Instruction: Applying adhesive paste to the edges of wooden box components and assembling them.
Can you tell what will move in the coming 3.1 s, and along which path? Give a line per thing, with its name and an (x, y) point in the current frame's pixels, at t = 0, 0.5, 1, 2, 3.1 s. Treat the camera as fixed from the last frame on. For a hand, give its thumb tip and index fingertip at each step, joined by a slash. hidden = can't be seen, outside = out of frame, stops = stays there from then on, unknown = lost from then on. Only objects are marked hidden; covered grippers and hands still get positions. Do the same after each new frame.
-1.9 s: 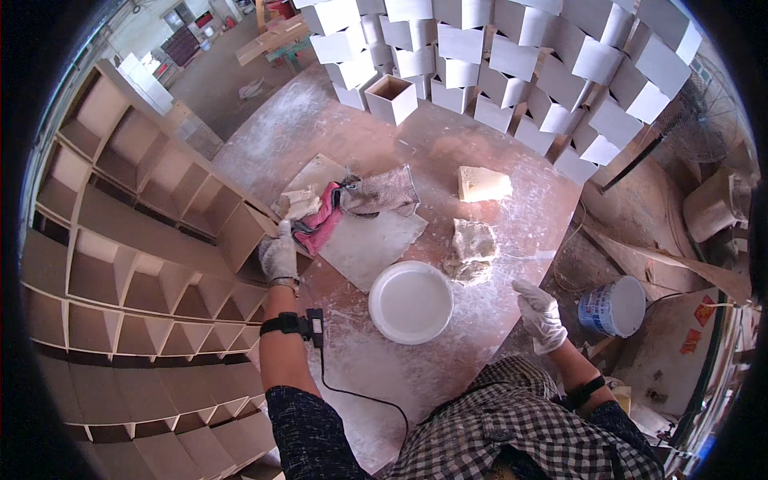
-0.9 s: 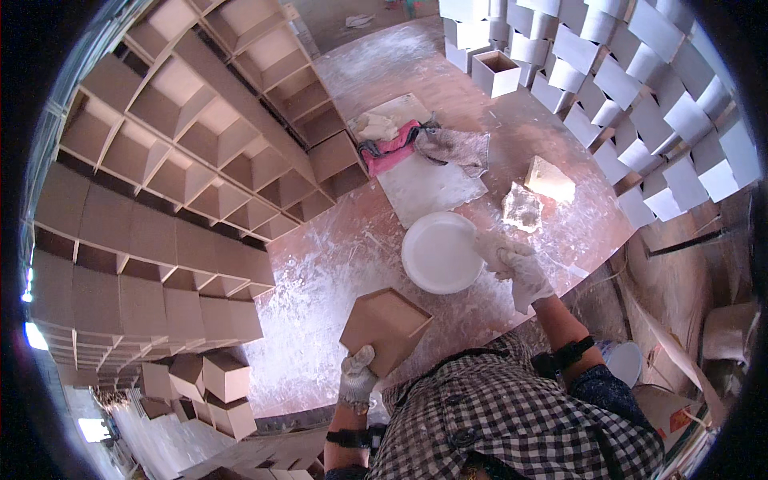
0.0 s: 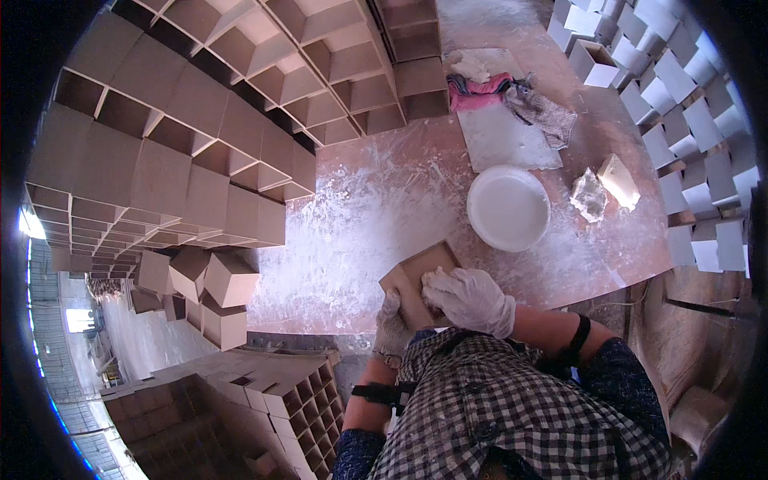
paste-soaked wiping rag: (433, 289) (441, 271) (427, 260) (428, 266) (452, 299)
right hand: (445, 301)/(429, 288) (453, 285)/(445, 269) (435, 266)/(430, 258) (444, 281)/(431, 271) (464, 305)/(460, 302)

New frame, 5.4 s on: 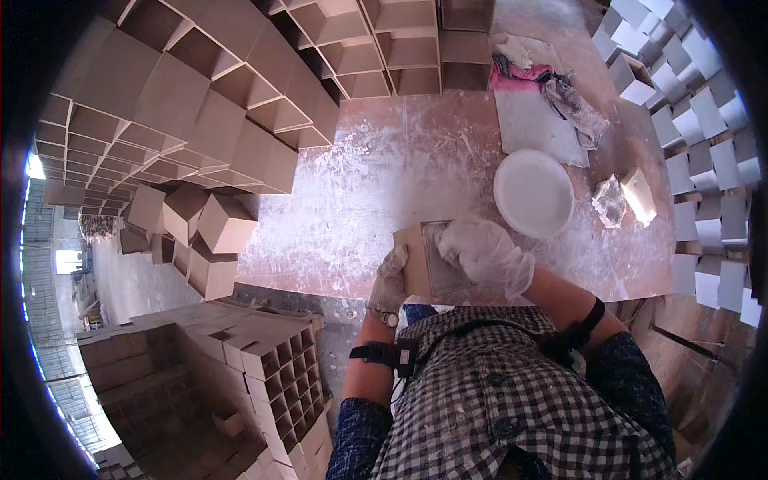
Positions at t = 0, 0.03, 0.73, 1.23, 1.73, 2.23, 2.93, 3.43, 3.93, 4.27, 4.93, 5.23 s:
open brown wooden box: (432, 262) (431, 262) (431, 250) (427, 254) (429, 244) (438, 243) (441, 243) (436, 244) (438, 243) (435, 245) stops
paste-soaked wiping rag: (445, 242) (442, 248) (465, 258) (454, 285) (465, 239) (473, 277) (474, 193) (491, 265) (466, 203) (453, 196) (462, 201) (446, 204)
left hand: (400, 249)/(416, 240) (400, 250)/(418, 241) (424, 293)/(420, 281) (383, 251)/(399, 240) (378, 235)/(400, 225) (388, 235)/(407, 229) stops
right hand: (457, 256)/(451, 259) (455, 261)/(449, 265) (472, 264)/(461, 266) (461, 301)/(461, 298) (474, 243)/(469, 244) (487, 264)/(482, 253) (485, 203)/(475, 189) (510, 275)/(492, 270) (468, 210)/(468, 192) (456, 199)/(451, 191) (465, 204)/(460, 195) (450, 206)/(440, 200)

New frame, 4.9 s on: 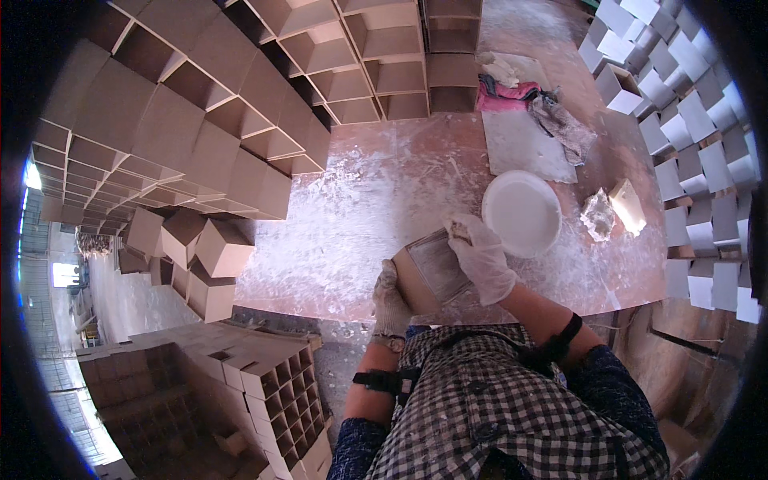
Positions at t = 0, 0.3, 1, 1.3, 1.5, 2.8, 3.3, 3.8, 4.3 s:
paste-soaked wiping rag: (454, 229) (439, 232) (417, 230) (424, 306) (417, 276) (475, 276) (433, 309) (453, 236) (497, 297)
right hand: (457, 232)/(451, 223) (442, 234)/(433, 228) (427, 246)/(417, 232) (443, 312)/(430, 309) (449, 295)/(434, 293) (486, 289)/(474, 280) (452, 318)/(445, 317) (472, 240)/(459, 229) (509, 305)/(499, 294)

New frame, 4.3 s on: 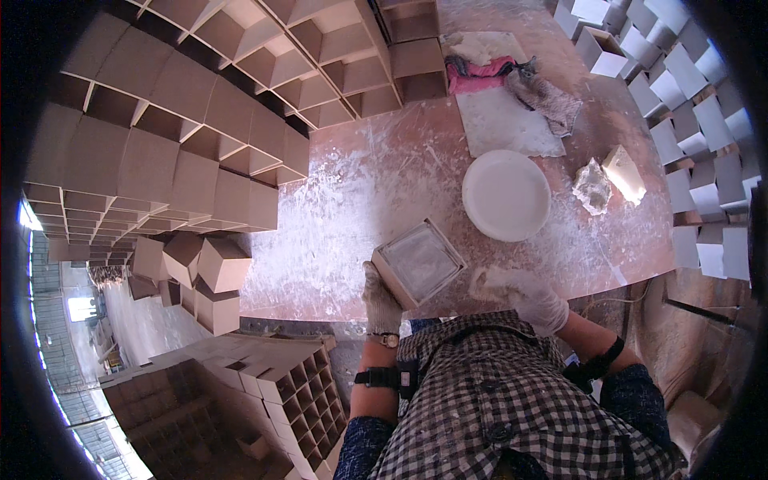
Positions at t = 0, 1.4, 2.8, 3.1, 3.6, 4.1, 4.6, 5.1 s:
open brown wooden box: (418, 264) (397, 278) (393, 282) (393, 282) (391, 281) (391, 282) (389, 282) (396, 282)
paste-soaked wiping rag: (486, 286) (440, 238) (433, 249) (435, 249) (441, 297) (441, 295) (430, 294) (450, 270)
left hand: (363, 265)/(386, 251) (343, 269)/(360, 264) (355, 261)/(370, 262) (356, 260)/(370, 262) (350, 260)/(367, 261) (352, 259)/(370, 259) stops
right hand: (501, 293)/(488, 283) (433, 244)/(438, 230) (425, 255)/(424, 247) (437, 247)/(439, 240) (447, 286)/(448, 278) (448, 274)/(454, 264) (439, 308)/(436, 294) (463, 261)/(450, 253)

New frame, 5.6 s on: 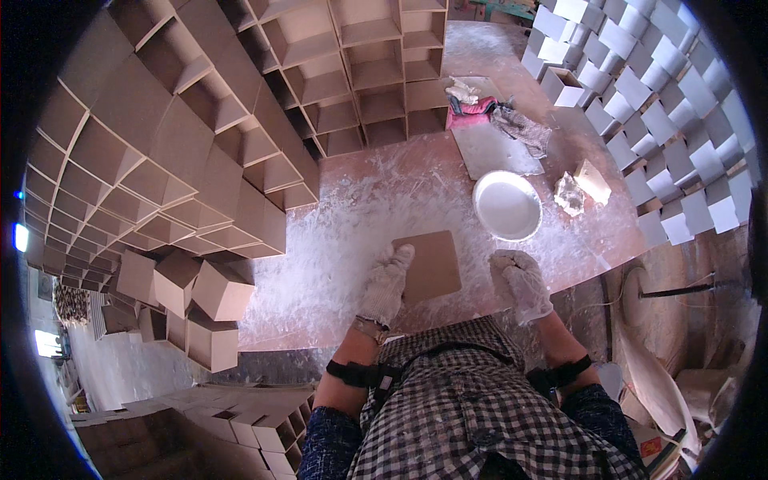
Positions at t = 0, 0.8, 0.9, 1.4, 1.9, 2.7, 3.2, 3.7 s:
open brown wooden box: (427, 266) (433, 267) (428, 270) (450, 263) (449, 264) (450, 261) (427, 247) (421, 247)
paste-soaked wiping rag: (500, 266) (488, 248) (488, 238) (489, 253) (482, 252) (487, 252) (496, 274) (455, 234)
left hand: (399, 249)/(398, 245) (443, 285)/(445, 265) (443, 283)/(439, 263) (452, 292)/(452, 277) (436, 300)/(437, 294) (440, 295)/(442, 291) (444, 283)/(434, 281) (404, 288)/(411, 272)
right hand: (504, 268)/(496, 258) (491, 252)/(489, 235) (495, 246)/(491, 225) (493, 254)/(490, 236) (480, 249)/(477, 249) (490, 242)/(485, 250) (495, 276)/(490, 267) (450, 240)/(444, 227)

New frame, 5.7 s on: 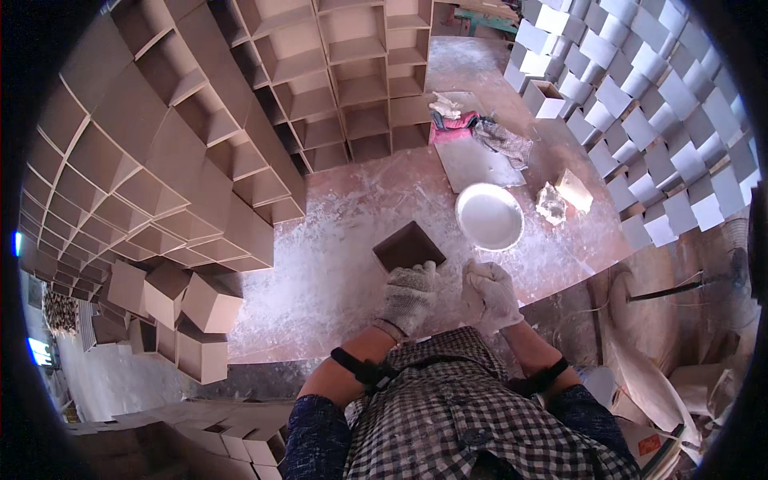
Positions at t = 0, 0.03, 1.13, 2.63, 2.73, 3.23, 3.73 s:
paste-soaked wiping rag: (472, 288) (472, 287) (451, 250) (444, 284) (449, 290) (454, 227) (442, 290)
left hand: (432, 285)/(424, 276) (439, 283)/(429, 271) (394, 288)/(403, 276) (387, 290)/(393, 273) (388, 289)/(393, 275) (423, 286)/(420, 277) (420, 286)/(417, 281)
right hand: (470, 280)/(470, 274) (471, 277)/(471, 272) (443, 247)/(450, 252) (438, 281)/(438, 282) (445, 287)/(447, 285) (451, 216)/(453, 227) (440, 282)/(440, 281)

